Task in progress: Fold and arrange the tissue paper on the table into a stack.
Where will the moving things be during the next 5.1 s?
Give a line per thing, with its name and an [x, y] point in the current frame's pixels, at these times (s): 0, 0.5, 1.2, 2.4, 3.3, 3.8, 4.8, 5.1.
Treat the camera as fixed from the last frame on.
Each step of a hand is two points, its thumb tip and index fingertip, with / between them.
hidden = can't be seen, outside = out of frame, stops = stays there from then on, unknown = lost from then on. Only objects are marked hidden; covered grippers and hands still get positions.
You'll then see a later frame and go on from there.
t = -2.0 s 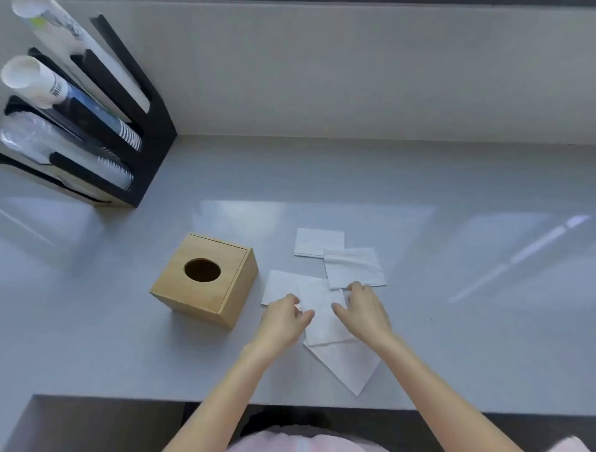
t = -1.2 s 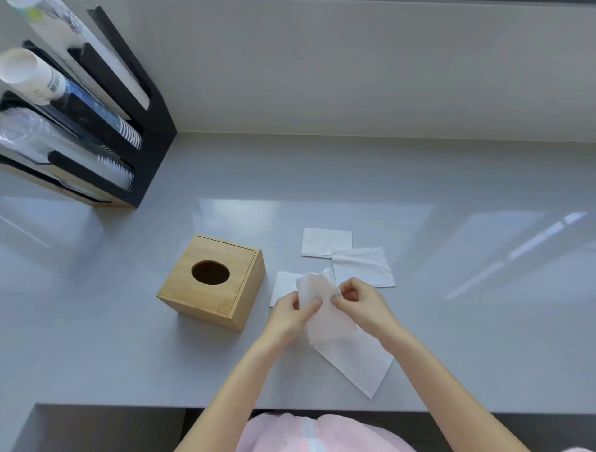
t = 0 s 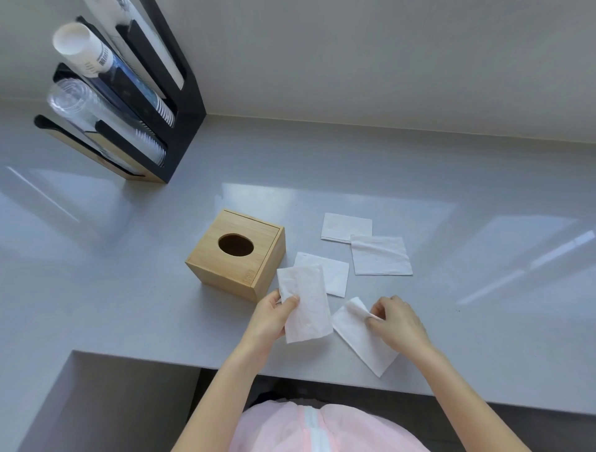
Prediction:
white folded tissue: [365, 336] [357, 290] [317, 310] [297, 318] hidden hidden hidden hidden
white folded tissue: [328, 272] [328, 272] [328, 272] [315, 272] [301, 321] [292, 315] [339, 270] [343, 271]
left hand: [297, 290]/[302, 285] [297, 295]/[308, 297] [302, 294]/[315, 297] [282, 303]/[291, 303] [284, 305]/[300, 302] [286, 306]/[300, 301] [314, 278]/[327, 273] [316, 279]/[330, 273]
right hand: [372, 316]/[373, 317] [358, 277]/[351, 271] [321, 296]/[318, 291] [330, 265]/[331, 252] [309, 310]/[308, 303] [304, 307]/[306, 302] [382, 254]/[379, 231] [386, 250]/[381, 249]

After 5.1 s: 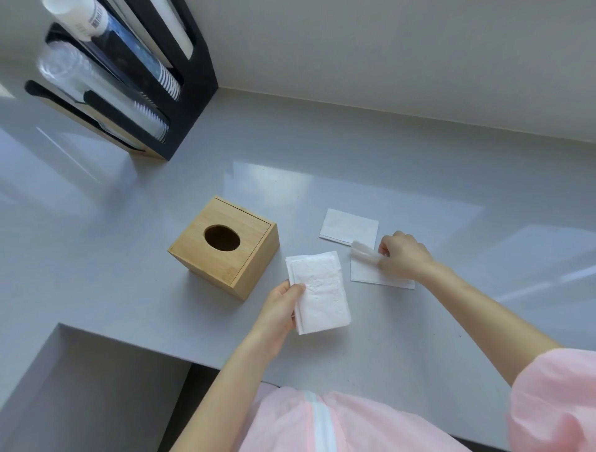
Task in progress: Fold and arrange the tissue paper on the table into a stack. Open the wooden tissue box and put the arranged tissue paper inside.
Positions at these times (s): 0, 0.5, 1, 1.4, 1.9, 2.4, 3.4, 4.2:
white folded tissue: [377, 267] [352, 241] [305, 264] [300, 265] [302, 253] [309, 255] hidden hidden
white folded tissue: [349, 228] [349, 228] [349, 228] [349, 228] [349, 228] [353, 223] [318, 257] [253, 250]
left hand: [303, 284]/[319, 280] [299, 281]/[313, 277] [285, 248]/[306, 251] [287, 260]/[298, 254] [286, 249]/[298, 242] [290, 253]/[303, 244] [311, 257]/[317, 247] [241, 246]/[244, 234]
right hand: [388, 258]/[383, 256] [355, 242]/[349, 238] [315, 264]/[320, 262] [318, 254]/[318, 255] [359, 232]/[369, 202] [362, 231]/[364, 226] [323, 258]/[317, 259] [267, 255]/[264, 262]

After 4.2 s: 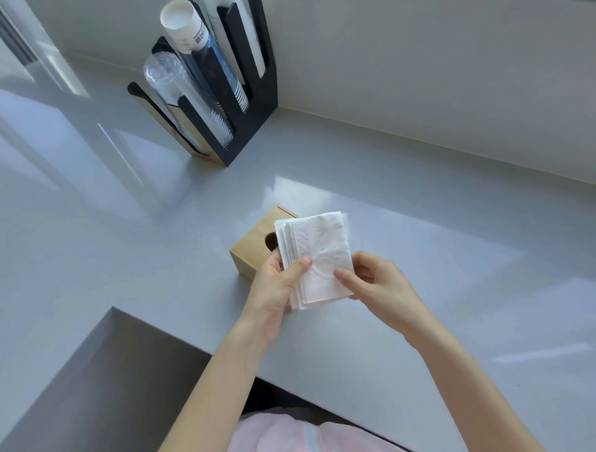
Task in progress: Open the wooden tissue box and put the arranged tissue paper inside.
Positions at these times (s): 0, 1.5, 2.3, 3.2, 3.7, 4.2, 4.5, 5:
white folded tissue: [319, 259] [185, 220] [197, 217] [214, 225] [222, 238] [265, 249] [278, 248] [282, 257]
wooden tissue box: [260, 244] [271, 259] [272, 249] [252, 240] stops
left hand: [308, 253]/[313, 242] [191, 220]/[194, 208] [200, 217]/[205, 204] [217, 226]/[224, 211] [220, 238]/[237, 222] [242, 235]/[246, 229] [254, 231]/[254, 229] [251, 246]/[263, 228]
right hand: [333, 266]/[330, 272] [267, 258]/[270, 243] [306, 180]/[299, 181] [276, 208]/[280, 189] [241, 255]/[257, 248] [295, 247]/[299, 239] [315, 243]/[318, 238] [317, 243]/[310, 245]

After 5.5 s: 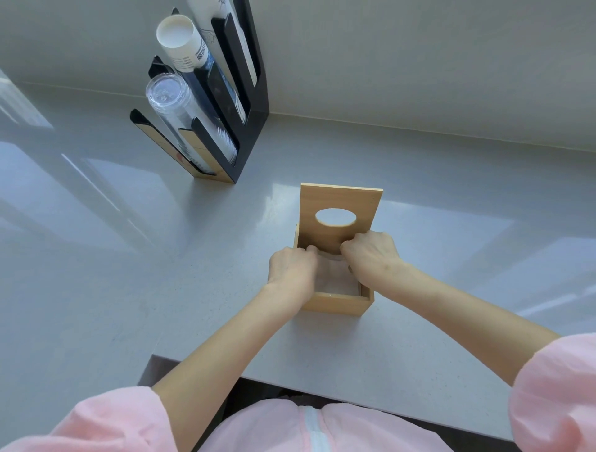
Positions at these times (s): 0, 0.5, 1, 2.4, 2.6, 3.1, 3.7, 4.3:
wooden tissue box: [335, 263] [335, 263] [333, 264] [330, 272] stops
left hand: [296, 270]/[304, 254] [294, 212]/[290, 200] [307, 190]/[305, 184] [298, 292]/[301, 282] [297, 290]/[299, 281] [297, 292]/[301, 280] stops
right hand: [361, 255]/[358, 264] [377, 210]/[377, 196] [371, 195]/[361, 188] [358, 298]/[348, 286] [356, 299]/[345, 286] stops

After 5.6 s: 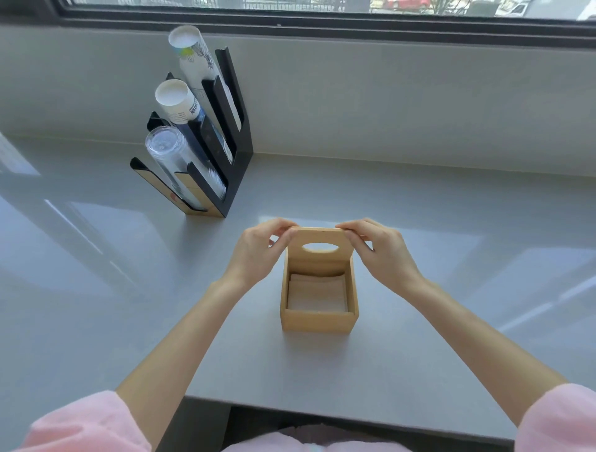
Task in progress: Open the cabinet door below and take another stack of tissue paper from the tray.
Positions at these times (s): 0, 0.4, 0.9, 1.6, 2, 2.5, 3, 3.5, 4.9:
left hand: [294, 226]/[298, 228] [284, 223]/[288, 221] [280, 286]/[275, 261] outside/[277, 412] outside outside/[323, 448] outside/[330, 414] outside/[329, 410] outside
right hand: [348, 229]/[337, 227] [348, 219]/[337, 209] [345, 290]/[354, 249] [373, 449]/[367, 387] outside/[377, 441] outside outside/[366, 414] [377, 451]/[364, 409] outside

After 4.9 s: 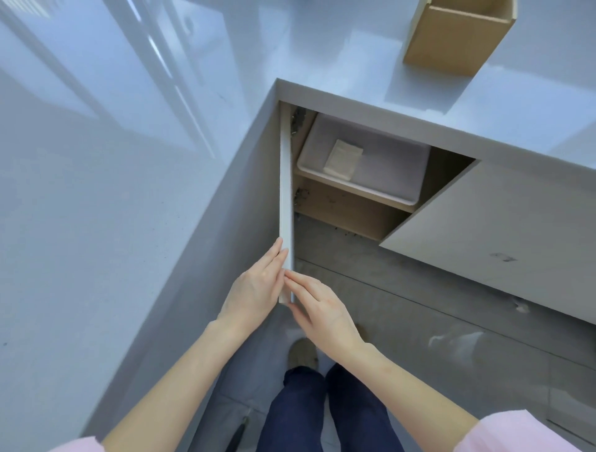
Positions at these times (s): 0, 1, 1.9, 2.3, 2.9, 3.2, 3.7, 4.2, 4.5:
white cabinet door: [286, 200] [256, 194] stops
stack of white tissues: [343, 159] [343, 159] [343, 159] [343, 159] [345, 158] [346, 157] [340, 180] [365, 189] [388, 165]
left hand: [281, 272]/[282, 251] [356, 184]/[344, 163] [330, 164]/[321, 157] [334, 169]/[322, 161] [336, 168]/[325, 162] [338, 169]/[327, 163] [331, 174]/[332, 179] [347, 186]/[345, 180] [365, 165]/[366, 164]
right hand: [294, 301]/[283, 276] [378, 208]/[382, 185] [360, 176]/[365, 171] [359, 173]/[356, 177] [342, 165]/[347, 169] [346, 166]/[349, 167] [341, 190]/[339, 187] [365, 200]/[356, 199] [394, 170]/[383, 164]

